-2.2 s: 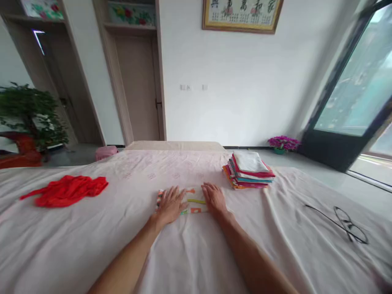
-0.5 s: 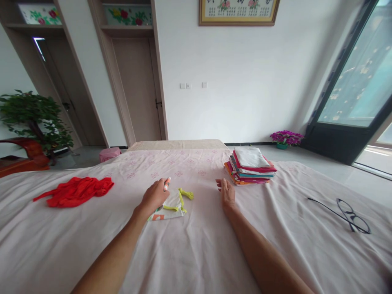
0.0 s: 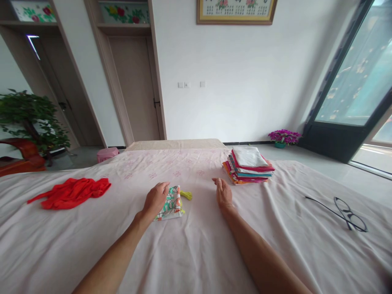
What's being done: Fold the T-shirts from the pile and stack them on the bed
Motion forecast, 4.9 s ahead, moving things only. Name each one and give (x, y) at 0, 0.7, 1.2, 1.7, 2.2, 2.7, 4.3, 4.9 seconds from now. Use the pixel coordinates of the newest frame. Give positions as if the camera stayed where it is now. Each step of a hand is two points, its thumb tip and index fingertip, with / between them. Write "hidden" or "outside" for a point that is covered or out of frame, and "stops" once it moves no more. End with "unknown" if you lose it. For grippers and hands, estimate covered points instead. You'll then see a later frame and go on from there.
white floral print T-shirt: (171, 203) (168, 204) (166, 204) (173, 197) (245, 139) (248, 152) stops
red T-shirt: (73, 192) (73, 192) (73, 192) (73, 192) (73, 192) (73, 192) (62, 193) (159, 198)
left hand: (168, 187)/(171, 183) (161, 199)/(162, 188) (162, 212)/(160, 197) (154, 208)/(154, 196) (154, 211)/(156, 200) (156, 212)/(158, 202) (97, 184)/(100, 184) (146, 194)/(146, 189)
right hand: (219, 180)/(213, 180) (191, 191)/(191, 200) (173, 197)/(176, 197) (180, 186)/(184, 185) (251, 137)/(253, 139) (258, 147)/(261, 149) (195, 200)/(190, 196) (200, 192)/(196, 189)

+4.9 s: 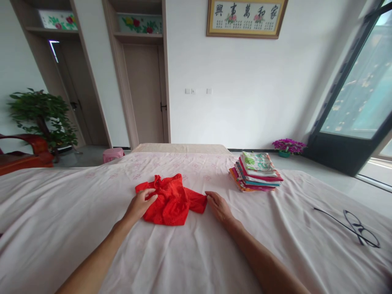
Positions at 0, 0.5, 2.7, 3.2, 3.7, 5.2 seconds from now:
red T-shirt: (170, 200) (169, 201) (166, 213) (171, 226) (165, 200) (168, 184)
left hand: (157, 196)/(156, 191) (150, 199)/(151, 197) unknown
right hand: (209, 197)/(205, 194) (205, 202)/(202, 202) (246, 167)/(247, 164) (185, 169)/(185, 166) (170, 190)/(167, 198) (194, 200)/(190, 203)

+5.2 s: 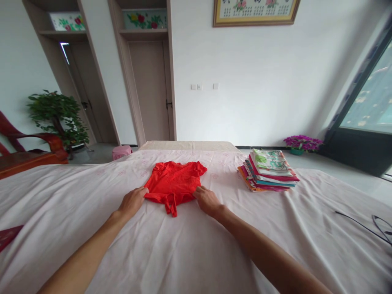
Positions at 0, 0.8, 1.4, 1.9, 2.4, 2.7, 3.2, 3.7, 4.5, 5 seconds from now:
red T-shirt: (175, 182) (185, 147) (186, 193) (186, 204) stops
left hand: (141, 198)/(149, 196) (142, 131)/(148, 125) (141, 215)/(148, 219) (173, 194)/(175, 193) (156, 186)/(148, 182) (160, 195)/(158, 187) (163, 242)/(168, 241) (161, 244)/(165, 249) (185, 224)/(186, 216) (187, 238)/(187, 234)
right hand: (201, 199)/(197, 202) (226, 132)/(219, 126) (234, 211)/(227, 215) (211, 186)/(203, 184) unknown

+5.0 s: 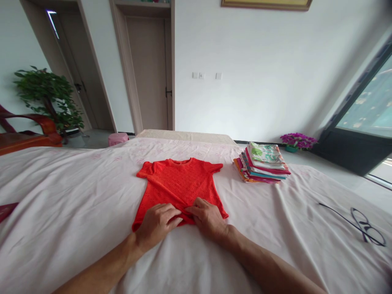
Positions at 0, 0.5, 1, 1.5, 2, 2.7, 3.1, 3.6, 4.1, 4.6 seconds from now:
red T-shirt: (182, 189) (181, 189) (181, 190) (179, 198) (180, 200) (175, 199) (177, 198) (184, 200) (186, 199) (181, 199)
left hand: (181, 219)/(181, 215) (174, 218)/(179, 214) (148, 226)/(162, 226) (143, 230)/(148, 237) (156, 206)/(160, 200) (150, 207)/(153, 195) (152, 202)/(154, 195) (176, 177)/(172, 170) (178, 179)/(173, 170) (150, 165)/(152, 160)
right hand: (195, 212)/(187, 212) (193, 213)/(186, 210) (201, 225)/(193, 219) (204, 229)/(197, 229) (198, 189)/(196, 179) (164, 172)/(165, 165) (180, 166)/(177, 161) (218, 166)/(220, 167) (221, 165)/(220, 162) (197, 172)/(200, 166)

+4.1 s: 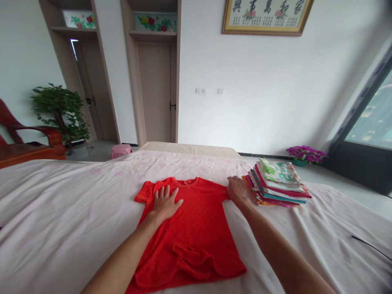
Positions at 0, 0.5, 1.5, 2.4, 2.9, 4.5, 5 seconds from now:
red T-shirt: (190, 226) (185, 227) (184, 226) (181, 226) (181, 226) (177, 229) (185, 230)
left hand: (182, 200)/(176, 189) (151, 183)/(153, 177) (159, 187)/(162, 183) (169, 200)/(165, 188) (152, 198)/(148, 190) (158, 202)/(157, 191) (144, 251)/(151, 226)
right hand: (228, 184)/(227, 180) (202, 192)/(205, 184) (202, 191)/(202, 184) (195, 194)/(200, 185) (193, 206)/(193, 192) unknown

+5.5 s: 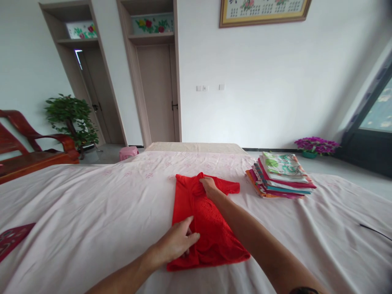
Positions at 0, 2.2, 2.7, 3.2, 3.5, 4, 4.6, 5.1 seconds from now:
red T-shirt: (202, 218) (197, 223) (194, 223) (191, 218) stops
left hand: (197, 235)/(195, 217) (189, 182)/(189, 185) (183, 180)/(180, 175) unknown
right hand: (196, 178)/(197, 181) (202, 187)/(206, 189) (215, 217)/(209, 212) (199, 238)/(193, 237) (205, 214)/(198, 212) (196, 187)/(189, 186) (182, 189)/(181, 182) (185, 188)/(183, 180)

